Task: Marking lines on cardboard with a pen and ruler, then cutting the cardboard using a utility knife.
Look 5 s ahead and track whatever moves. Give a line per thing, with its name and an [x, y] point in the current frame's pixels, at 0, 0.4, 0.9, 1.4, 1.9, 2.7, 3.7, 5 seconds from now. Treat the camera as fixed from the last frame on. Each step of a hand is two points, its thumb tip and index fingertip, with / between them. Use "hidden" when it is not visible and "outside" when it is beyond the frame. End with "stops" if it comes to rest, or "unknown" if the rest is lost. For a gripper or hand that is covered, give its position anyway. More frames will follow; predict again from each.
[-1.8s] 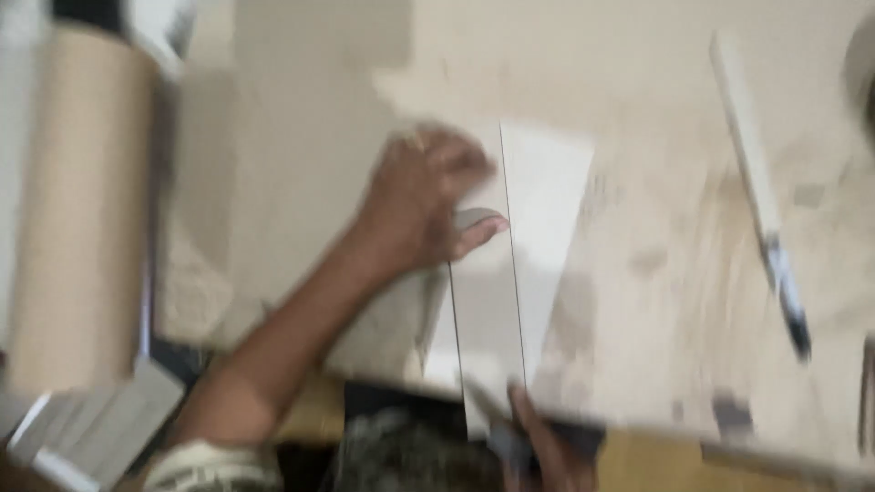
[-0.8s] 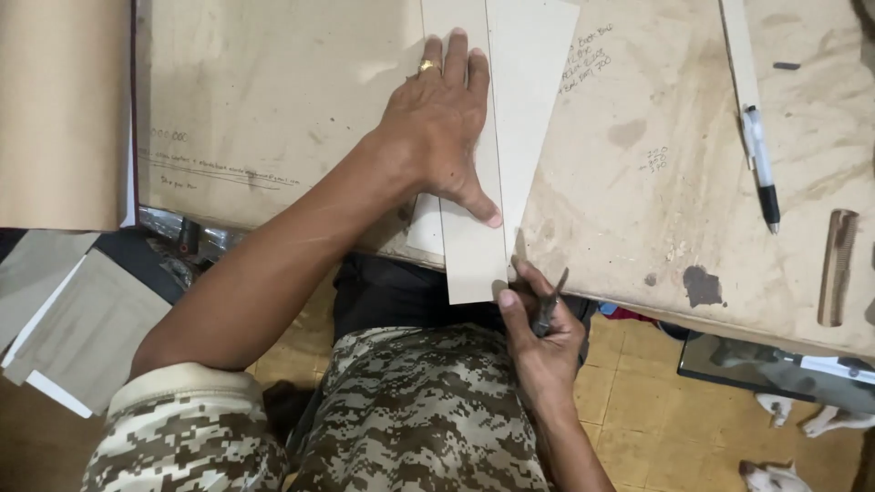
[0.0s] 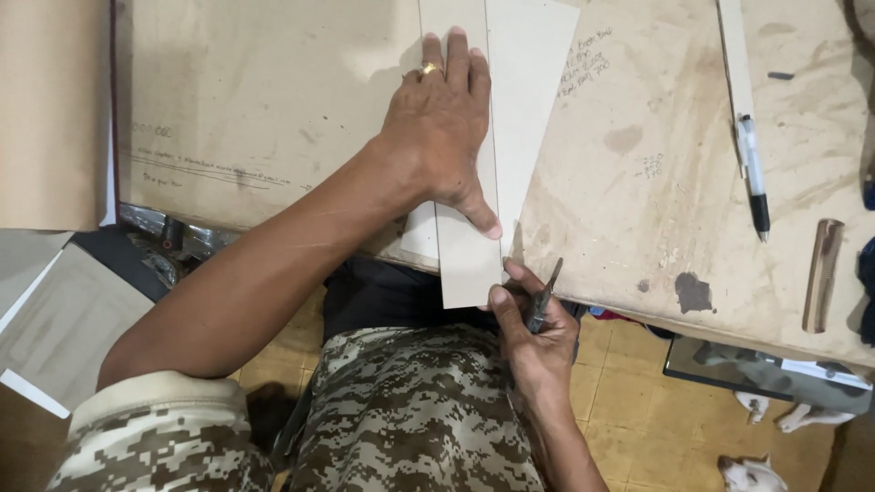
wide grey cardboard guide strip: [462, 139] [465, 150] [470, 163] [469, 166] [470, 164] [470, 168] [468, 139] [463, 138]
grey utility knife: [541, 303] [635, 351] [610, 220] [524, 82] [510, 58] [504, 45] [600, 192] [512, 324]
left hand: [495, 242]/[481, 51] [483, 229]/[478, 54] [490, 236]/[482, 59] [493, 260]/[484, 65] [488, 249]/[491, 81] [491, 256]/[488, 76] [485, 239]/[486, 60] [480, 242]/[482, 57]
right hand: [498, 292]/[510, 264] [634, 359]/[622, 307] [588, 248]/[628, 190] [519, 112]/[541, 62] [507, 91]/[526, 37] [506, 95]/[524, 40] [582, 233]/[614, 187] [507, 378]/[531, 321]

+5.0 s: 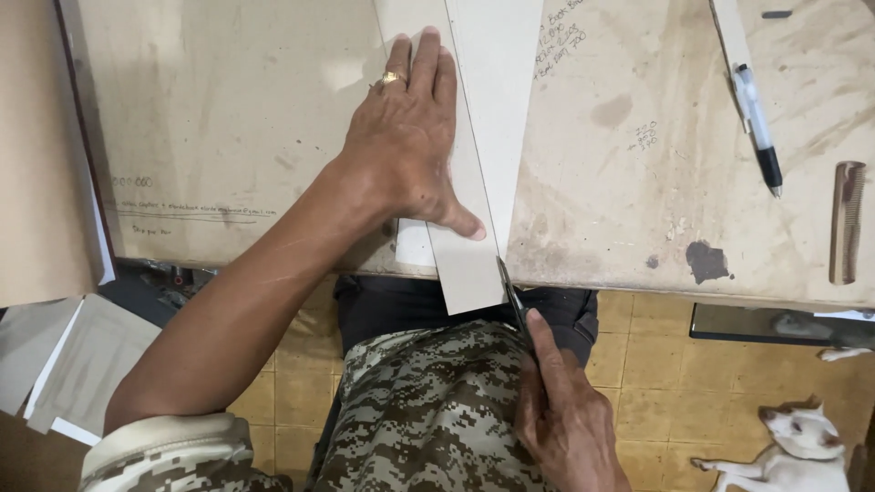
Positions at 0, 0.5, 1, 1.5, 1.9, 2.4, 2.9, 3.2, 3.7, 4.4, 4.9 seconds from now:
grey utility knife: [521, 320] [521, 319] [566, 293] [560, 275] [561, 272] [562, 272] [563, 271] [564, 271] [566, 269] [576, 316] [528, 323]
left hand: [475, 244]/[446, 51] [477, 242]/[446, 51] [476, 242]/[448, 49] [502, 234]/[452, 50] [499, 236]/[451, 53] [500, 236]/[450, 52] [496, 241]/[453, 52] [497, 239]/[451, 54] [501, 240]/[452, 51] [484, 249]/[449, 51] [485, 250]/[451, 53]
right hand: [524, 375]/[540, 316] [527, 374]/[540, 321] [526, 314]/[532, 322] [510, 297]/[524, 303] [511, 296]/[524, 302] [508, 293]/[523, 301] [508, 293]/[523, 300] [508, 293]/[523, 301] [509, 292]/[523, 298] [563, 349]/[581, 300] [527, 357]/[543, 314]

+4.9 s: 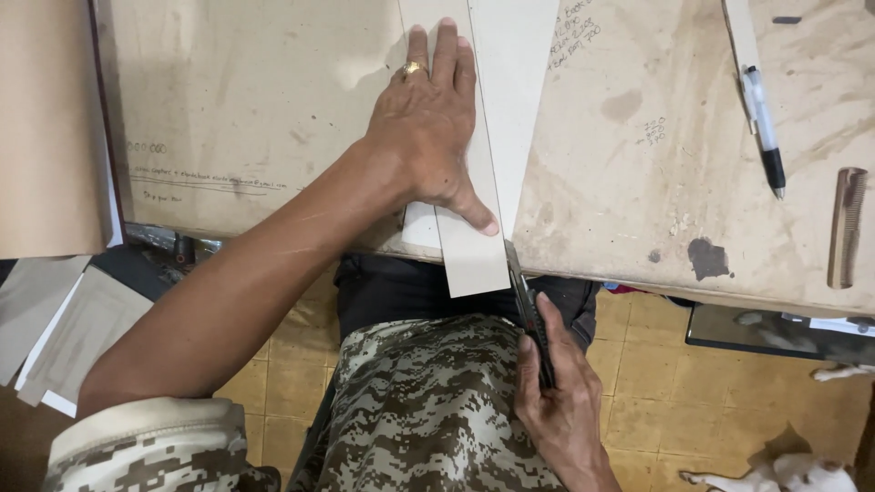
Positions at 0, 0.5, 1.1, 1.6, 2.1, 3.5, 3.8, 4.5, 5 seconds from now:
wide grey cardboard guide strip: [454, 130] [456, 130] [455, 129] [460, 144] [463, 139] [465, 145] [463, 138] [456, 117] [456, 119]
grey utility knife: [529, 314] [524, 307] [580, 313] [578, 299] [570, 198] [481, 8] [495, 95] [524, 292] [532, 315]
left hand: [490, 240]/[468, 43] [491, 240]/[468, 44] [493, 239]/[466, 42] [486, 228]/[469, 42] [491, 217]/[472, 45] [486, 227]/[477, 63] [485, 229]/[476, 55] [483, 217]/[470, 45] [482, 216]/[467, 44]
right hand: [526, 348]/[544, 305] [516, 353]/[532, 300] [565, 351]/[592, 306] [570, 328]/[594, 286] [568, 231]/[587, 190] [482, 42]/outside [499, 133]/[507, 69] [524, 342]/[536, 277] [532, 366]/[551, 301]

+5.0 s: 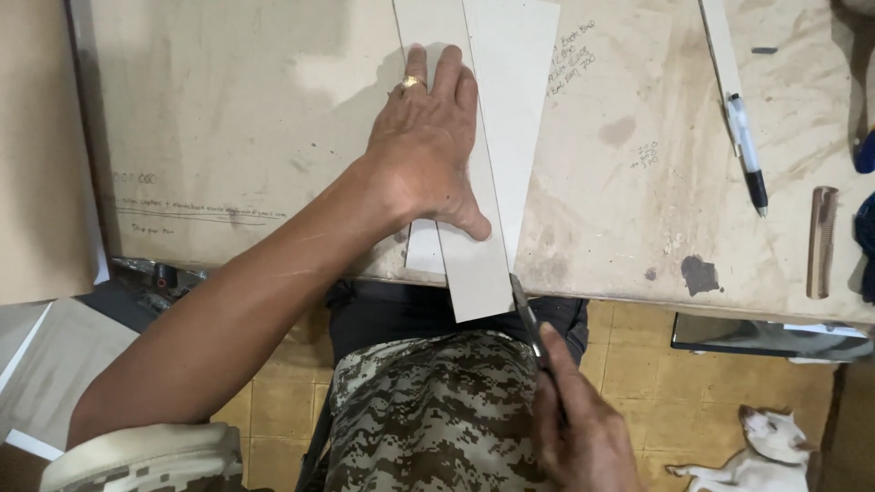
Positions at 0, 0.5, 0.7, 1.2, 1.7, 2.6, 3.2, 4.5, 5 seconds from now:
wide grey cardboard guide strip: [455, 148] [456, 170] [454, 167] [455, 169] [458, 167] [458, 157] [457, 172] [458, 166] [460, 161]
grey utility knife: [535, 339] [528, 171] [497, 75] [478, 54] [485, 84] [532, 336] [496, 78] [525, 299] [573, 332]
right hand: [538, 390]/[553, 324] [528, 217]/[543, 161] [501, 123]/[511, 62] [489, 88]/[489, 30] [492, 120]/[489, 64] [534, 389]/[542, 321] [501, 125]/[504, 61] [525, 348]/[531, 278] [576, 376]/[583, 313]

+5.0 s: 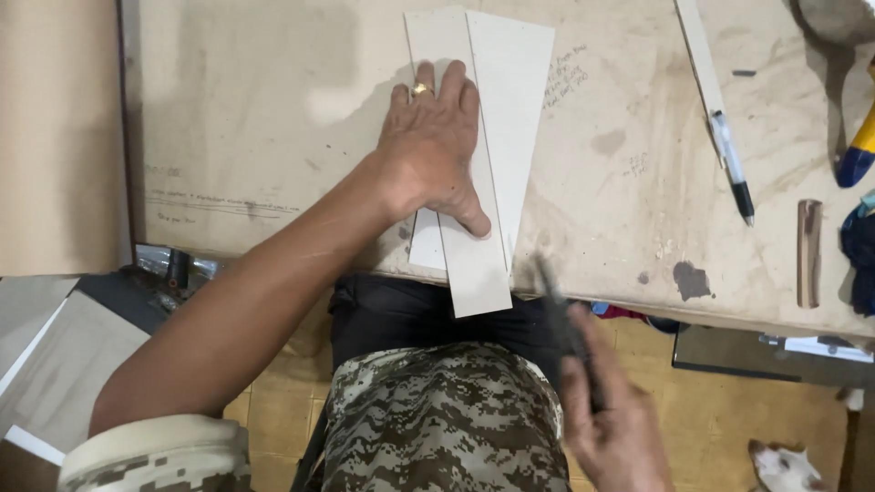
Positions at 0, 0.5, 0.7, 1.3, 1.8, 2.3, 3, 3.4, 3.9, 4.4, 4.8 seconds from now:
grey utility knife: [565, 325] [458, 22] outside [426, 18] [511, 334] [506, 303] [435, 56] outside [396, 4] hidden [821, 339]
thin cardboard sliver: hidden hidden hidden hidden hidden hidden [485, 120] [507, 122] [544, 127] [595, 133] [726, 202]
left hand: [480, 236]/[471, 78] [476, 239]/[464, 92] [476, 240]/[463, 95] [477, 237]/[464, 98] [480, 239]/[468, 91] [481, 238]/[466, 89] [476, 242]/[463, 90] [473, 239]/[461, 93] [474, 241]/[464, 95] [476, 238]/[470, 85] [473, 327]/[520, 276]
right hand: [568, 367]/[575, 307] [494, 116]/[497, 62] [489, 99]/[490, 47] [482, 89]/[480, 44] [530, 373]/[538, 308] [541, 313]/[549, 255] [525, 172]/[535, 114] [483, 97]/[487, 45] [476, 112]/[478, 65] [596, 222]/[635, 175] [650, 255]/[669, 218]

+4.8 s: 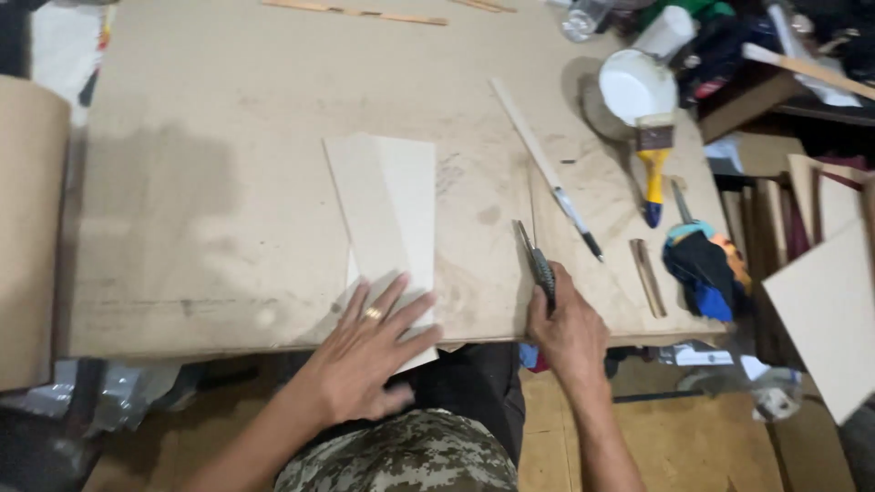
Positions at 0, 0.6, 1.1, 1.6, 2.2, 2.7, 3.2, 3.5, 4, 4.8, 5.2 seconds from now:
wide grey cardboard guide strip: [380, 249] [210, 221] [218, 215] stops
grey utility knife: [540, 268] [581, 249] [568, 278] stops
narrow cardboard strip: [530, 144] [530, 144] [537, 148] [531, 141] [524, 202] [421, 203] [496, 248] [492, 248] [492, 241] [521, 255] [516, 247]
narrow cardboard strip: hidden [391, 237] [384, 232] [381, 234] [463, 216] [419, 237] [487, 251] [488, 250] [488, 243] [516, 259] [513, 251]
clear pen with black grip: [578, 224] [578, 224] [640, 225] [649, 226] stops
left hand: [409, 382]/[441, 326] [315, 334]/[307, 297] [409, 280]/[380, 227] [409, 270]/[380, 208] [430, 291]/[431, 270] [424, 294]/[417, 261] [440, 266]/[429, 221] [502, 281]/[524, 271] [513, 280]/[526, 275] [490, 215]/[493, 199] [477, 197]/[487, 181]
right hand: [538, 293]/[545, 263] [596, 234]/[595, 215] [591, 238]/[599, 222] [572, 207]/[574, 188] [517, 311]/[522, 298] [453, 334]/[451, 312] [549, 317]/[549, 305] [553, 325]/[559, 310] [556, 331]/[580, 317] [565, 344]/[572, 331] [565, 343]/[569, 330]

